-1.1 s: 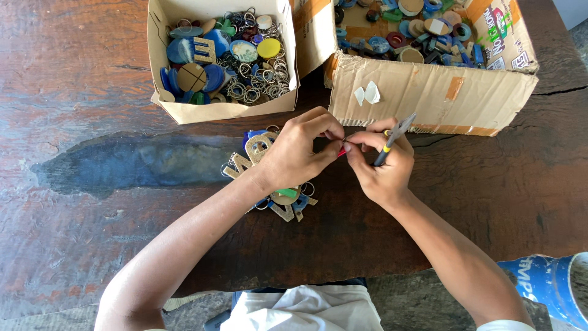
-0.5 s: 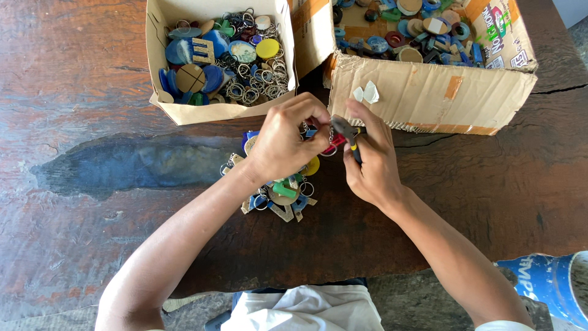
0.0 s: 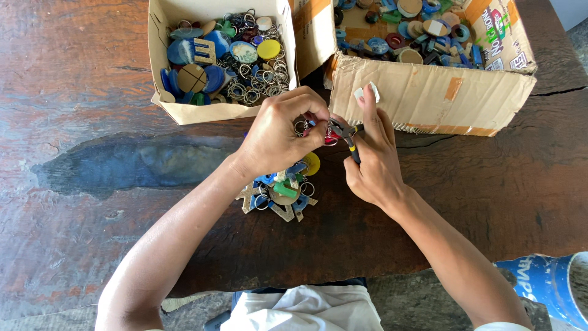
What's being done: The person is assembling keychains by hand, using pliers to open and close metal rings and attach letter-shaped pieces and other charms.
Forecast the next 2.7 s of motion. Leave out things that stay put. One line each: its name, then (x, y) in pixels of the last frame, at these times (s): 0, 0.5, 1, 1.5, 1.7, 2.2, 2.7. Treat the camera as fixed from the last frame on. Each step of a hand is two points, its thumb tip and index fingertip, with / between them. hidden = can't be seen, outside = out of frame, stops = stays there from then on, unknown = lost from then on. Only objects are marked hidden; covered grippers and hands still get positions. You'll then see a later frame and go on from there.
pliers with black and yellow handles: (349, 142) (351, 140) (351, 146) (353, 139) (352, 141) (344, 142) (335, 142)
red letter keychain: (330, 137) (332, 137) (333, 139) (329, 146) (328, 145) (303, 156) (303, 156)
left hand: (325, 127)/(327, 122) (325, 126)/(327, 122) (328, 128)/(329, 126) (325, 131)/(324, 128) (325, 133)/(321, 129) (293, 143)/(284, 145) (269, 72)/(273, 70)
right hand: (353, 150)/(333, 120) (357, 148)/(334, 114) (351, 155)/(340, 155) (349, 159)/(328, 141) (350, 158)/(326, 135) (337, 156)/(316, 136) (329, 152)/(317, 135)

